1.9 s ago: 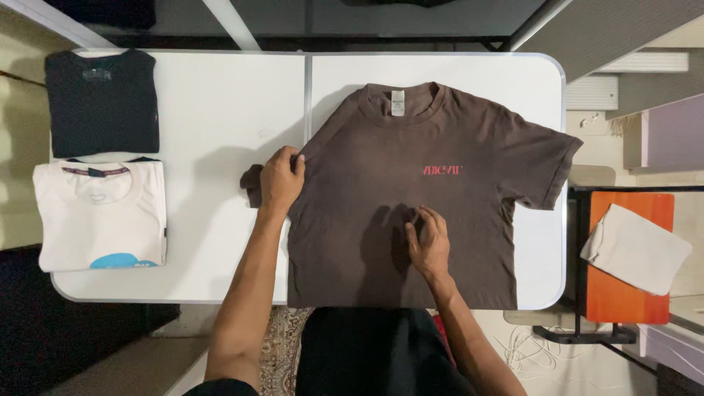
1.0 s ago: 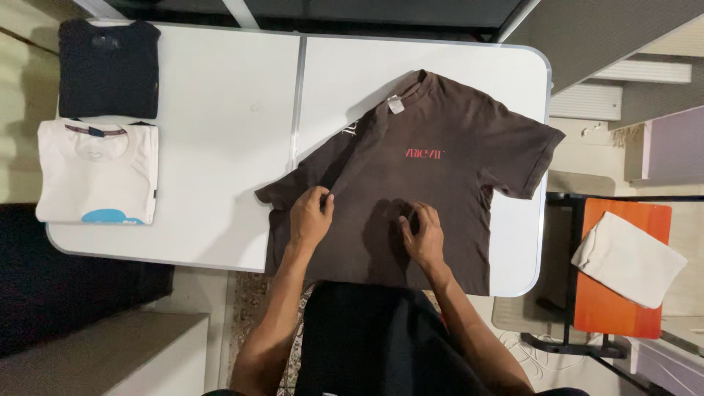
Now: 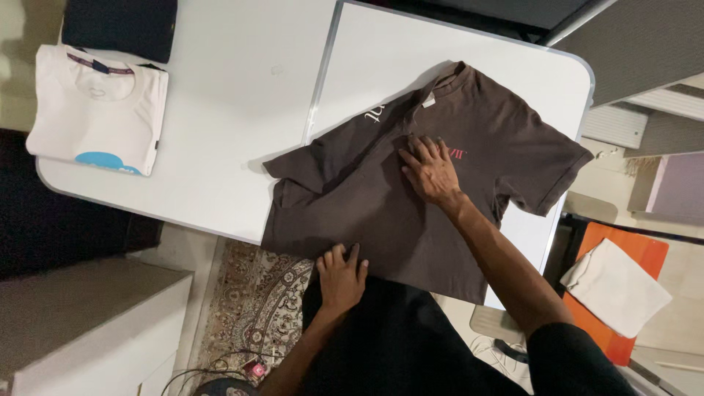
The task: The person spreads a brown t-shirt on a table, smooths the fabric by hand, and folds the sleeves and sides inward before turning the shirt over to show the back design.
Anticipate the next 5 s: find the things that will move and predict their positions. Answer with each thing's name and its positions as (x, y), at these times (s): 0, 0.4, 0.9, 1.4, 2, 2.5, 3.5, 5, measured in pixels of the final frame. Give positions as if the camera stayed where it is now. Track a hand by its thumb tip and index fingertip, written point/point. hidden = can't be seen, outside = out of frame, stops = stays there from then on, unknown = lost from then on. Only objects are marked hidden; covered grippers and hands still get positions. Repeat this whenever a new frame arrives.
brown t-shirt: (394, 198) (396, 188) (403, 164) (401, 132) (400, 140) (397, 166) (357, 167) (409, 165)
left hand: (366, 263)/(355, 246) (365, 248)/(353, 229) (354, 205)/(340, 188) (345, 132)/(333, 115) (380, 125)/(371, 100) (377, 162)/(377, 136) (264, 113)/(256, 85) (424, 84)/(425, 77)
right hand: (405, 169)/(402, 150) (406, 151)/(403, 135) (416, 117)/(410, 103) (448, 98)/(442, 82) (454, 162)/(472, 147) (437, 213)/(460, 202) (475, 183)/(480, 178) (511, 189)/(515, 174)

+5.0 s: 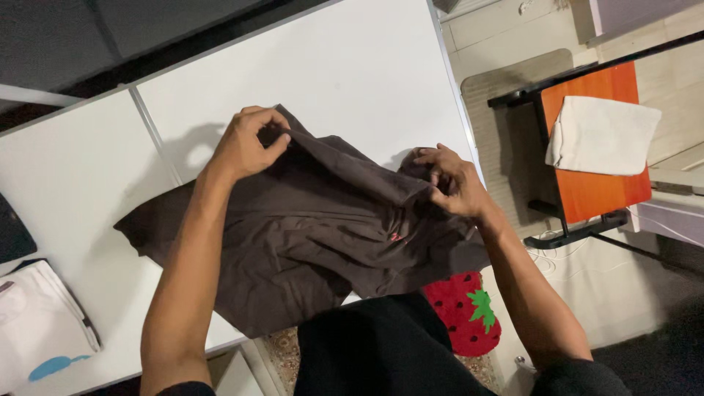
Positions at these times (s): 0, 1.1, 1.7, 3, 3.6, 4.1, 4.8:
brown t-shirt: (319, 225) (322, 204) (309, 205) (279, 261) (279, 276) (274, 250) (267, 236)
left hand: (285, 141)/(282, 133) (296, 59)/(287, 39) (224, 217)/(200, 209) (202, 349)/(169, 352) (159, 364)/(152, 366) (170, 366)/(150, 366) (178, 371)/(160, 378)
right hand: (429, 188)/(426, 168) (459, 139)/(468, 137) (451, 219)/(462, 204) (433, 316)/(461, 311) (440, 320)/(452, 313) (432, 310)/(441, 310) (334, 253)/(339, 246)

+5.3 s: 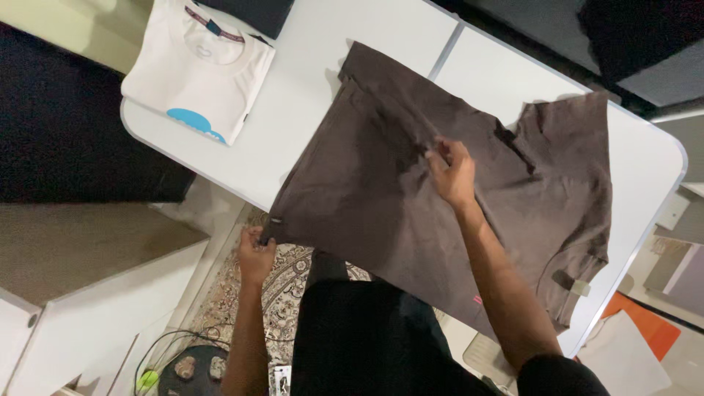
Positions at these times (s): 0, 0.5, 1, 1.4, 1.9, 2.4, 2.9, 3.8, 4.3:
brown t-shirt: (440, 198) (412, 179) (397, 167) (393, 159) (425, 168) (442, 203) (455, 229) (446, 227) (445, 217)
left hand: (273, 239)/(260, 229) (271, 239)/(268, 236) (263, 240)/(260, 244) (262, 241)/(257, 247) (302, 198)/(302, 181) (329, 208)/(329, 190) (334, 227)/(331, 207) (374, 247)/(378, 227) (341, 206)/(342, 188)
right hand: (430, 153)/(439, 139) (365, 59)/(371, 44) (376, 23)/(384, 23) (374, 19)/(380, 16) (331, 155)/(339, 134) (438, 244)/(454, 228) (516, 330)/(537, 321) (506, 342)/(523, 336) (511, 322)/(525, 321)

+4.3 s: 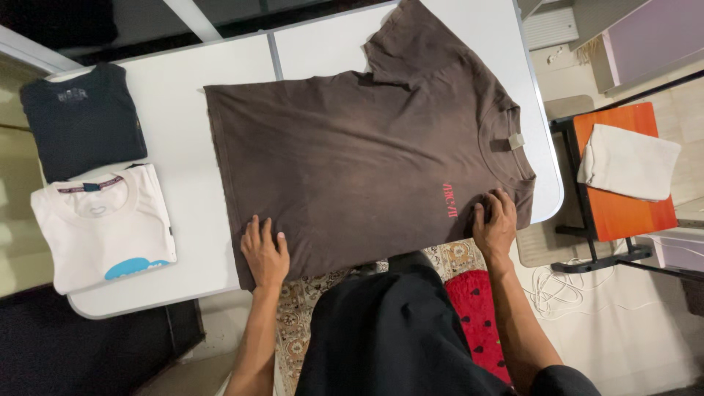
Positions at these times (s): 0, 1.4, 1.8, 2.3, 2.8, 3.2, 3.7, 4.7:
brown t-shirt: (363, 171) (362, 148) (362, 148) (364, 149) (360, 136) (358, 134) (362, 148) (370, 180)
left hand: (279, 233)/(269, 219) (262, 109)/(240, 88) (292, 128)/(271, 106) (291, 129)/(268, 106) (286, 106)/(264, 81) (357, 161)/(343, 134) (271, 230)/(251, 214) (273, 281)/(251, 270)
right hand: (480, 203)/(489, 193) (441, 34)/(447, 7) (429, 80)/(438, 54) (435, 90)/(447, 63) (434, 73)/(446, 47) (379, 155)/(382, 127) (462, 191)/(474, 171) (516, 267)/(540, 261)

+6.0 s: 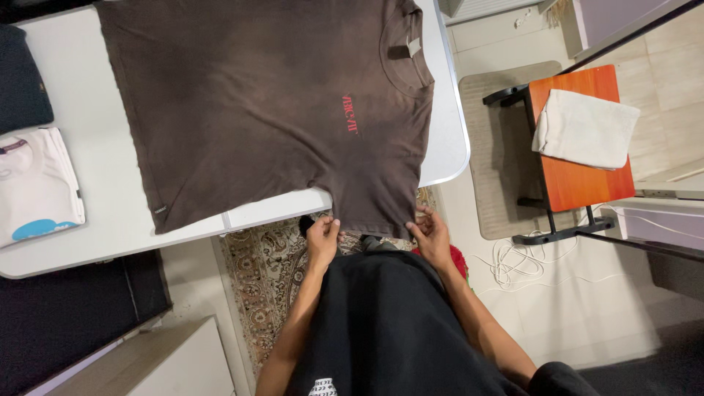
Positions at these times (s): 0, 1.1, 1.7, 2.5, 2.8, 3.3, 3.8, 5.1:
brown t-shirt: (269, 99) (285, 86) (266, 103) (264, 146) (279, 167) (299, 194) (276, 147) (259, 46)
left hand: (337, 220)/(338, 220) (386, 183)/(385, 181) (305, 244)/(302, 243) (257, 287)/(254, 287) (238, 294)/(234, 295) (227, 298)/(227, 294) (192, 218)/(192, 215) outside
right hand: (409, 224)/(415, 208) (417, 214)/(417, 201) (410, 115)/(400, 96) (402, 136)/(399, 133) (431, 173)/(429, 174) (474, 230)/(466, 232) (460, 151)/(453, 151) outside

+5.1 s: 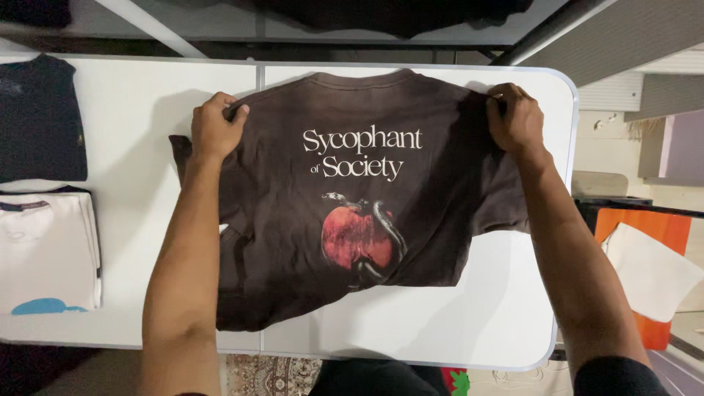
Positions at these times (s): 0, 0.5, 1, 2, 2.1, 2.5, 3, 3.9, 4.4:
brown t-shirt: (352, 198) (351, 205) (358, 221) (363, 233) (362, 243) (362, 250) (369, 257) (372, 274) (368, 277)
left hand: (247, 111)/(235, 110) (262, 306)/(245, 301) (241, 328)/(242, 325) (237, 331)/(244, 330) (221, 333)/(225, 326) (232, 333)/(236, 332) (234, 356)/(239, 350) (245, 374)/(251, 362) (251, 375)/(248, 382)
right hand: (490, 99)/(494, 89) (462, 264)/(468, 254) (455, 269)/(455, 269) (473, 282)/(476, 276) (489, 273)/(491, 269) (486, 292)/(489, 282) (508, 316)/(519, 311) (506, 369)/(519, 357) (494, 376)/(502, 368)

